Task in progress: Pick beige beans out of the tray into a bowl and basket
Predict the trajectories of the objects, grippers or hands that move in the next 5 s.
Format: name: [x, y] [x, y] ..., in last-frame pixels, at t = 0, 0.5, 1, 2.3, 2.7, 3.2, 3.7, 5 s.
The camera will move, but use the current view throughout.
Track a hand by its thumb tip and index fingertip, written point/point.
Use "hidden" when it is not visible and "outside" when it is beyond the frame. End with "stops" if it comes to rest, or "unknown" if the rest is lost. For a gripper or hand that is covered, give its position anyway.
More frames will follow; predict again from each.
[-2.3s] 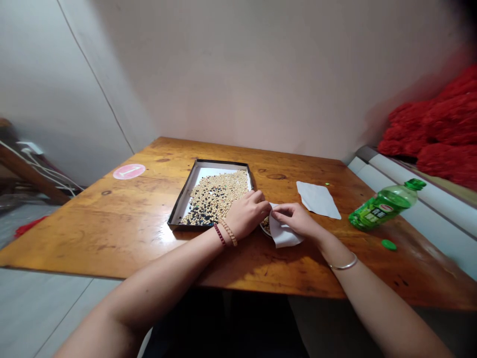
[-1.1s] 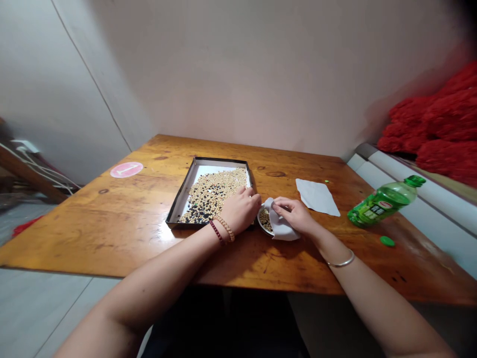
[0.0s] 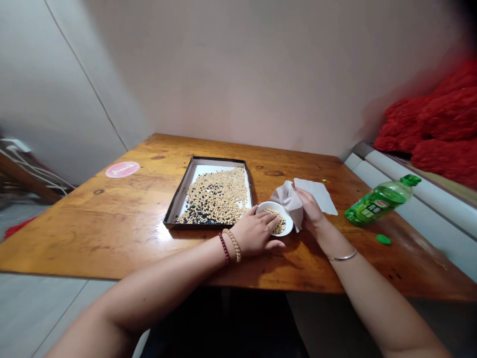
crumpled white paper tissue: [289, 202] [288, 203] [289, 202] [279, 221] [282, 216] [284, 213] [282, 214] [280, 227]
left hand: [286, 247]/[282, 220] [286, 258]/[286, 223] [287, 255]/[284, 219] [238, 202]/[233, 205] [237, 203]/[233, 205] [237, 207]/[233, 209] [236, 203]/[237, 206] [268, 211]/[264, 211]
right hand: [290, 187]/[285, 191] [289, 187]/[283, 192] [288, 188]/[283, 193] [273, 200]/[271, 207] [277, 197]/[275, 203] [280, 195]/[277, 199] [279, 196]/[277, 202] [270, 208]/[264, 209]

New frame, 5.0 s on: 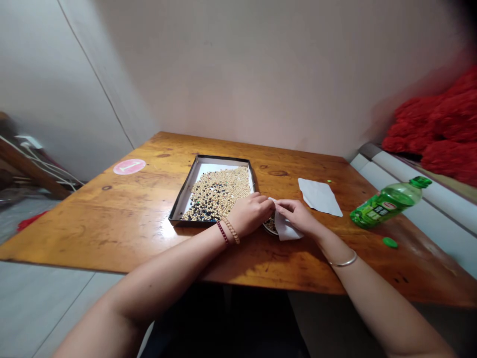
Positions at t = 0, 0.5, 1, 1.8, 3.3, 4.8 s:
left hand: [272, 210]/[268, 210] [271, 213]/[263, 209] [243, 201]/[238, 200] [242, 202]/[237, 202] [241, 201]/[238, 203] [257, 200]/[253, 200]

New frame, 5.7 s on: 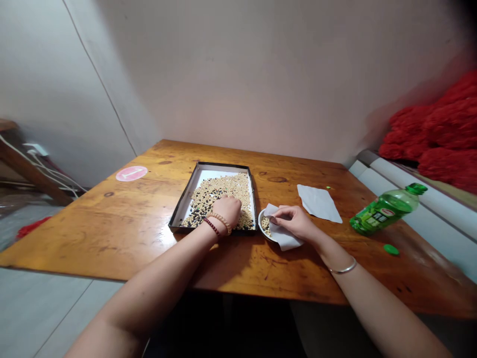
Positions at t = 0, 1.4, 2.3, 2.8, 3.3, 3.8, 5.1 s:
left hand: [242, 210]/[235, 211] [273, 220]/[265, 217] [242, 209]/[238, 209] [241, 209]/[236, 208] [240, 206]/[236, 207] [238, 206]/[234, 208] [244, 210]/[241, 208]

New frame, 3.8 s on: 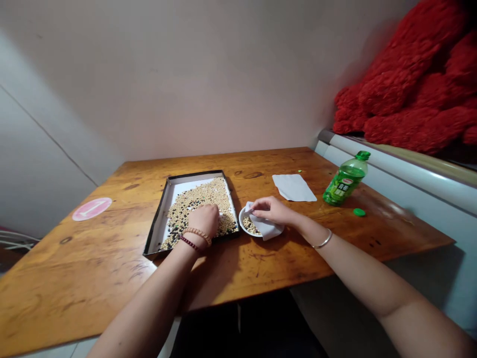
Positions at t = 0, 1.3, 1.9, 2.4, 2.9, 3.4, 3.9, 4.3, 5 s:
left hand: [219, 214]/[215, 217] [225, 217]/[222, 215] [225, 216]/[222, 220] [226, 217]/[222, 219] [224, 219]/[221, 222] [230, 216]/[228, 216] [249, 215]/[246, 215] [252, 219]/[245, 218] [226, 216]/[220, 216]

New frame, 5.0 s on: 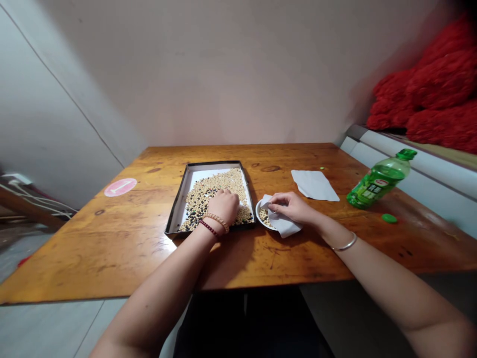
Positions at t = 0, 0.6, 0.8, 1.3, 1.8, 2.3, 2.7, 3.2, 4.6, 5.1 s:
left hand: [241, 205]/[236, 205] [238, 206]/[236, 209] [239, 206]/[236, 208] [266, 211]/[263, 212] [267, 204]/[265, 206] [263, 206]/[265, 206] [241, 206]/[237, 204] [241, 207]/[237, 209] [271, 208]/[273, 199] unknown

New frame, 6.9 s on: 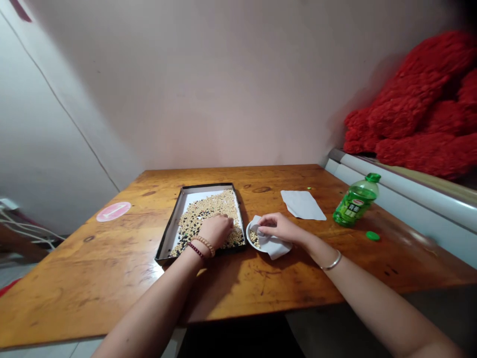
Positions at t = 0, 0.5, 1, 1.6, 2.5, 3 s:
left hand: [232, 224]/[229, 229] [257, 234]/[255, 231] [259, 232]/[253, 231] [253, 235]/[264, 228] [231, 229]/[230, 231] [234, 228]/[231, 233]

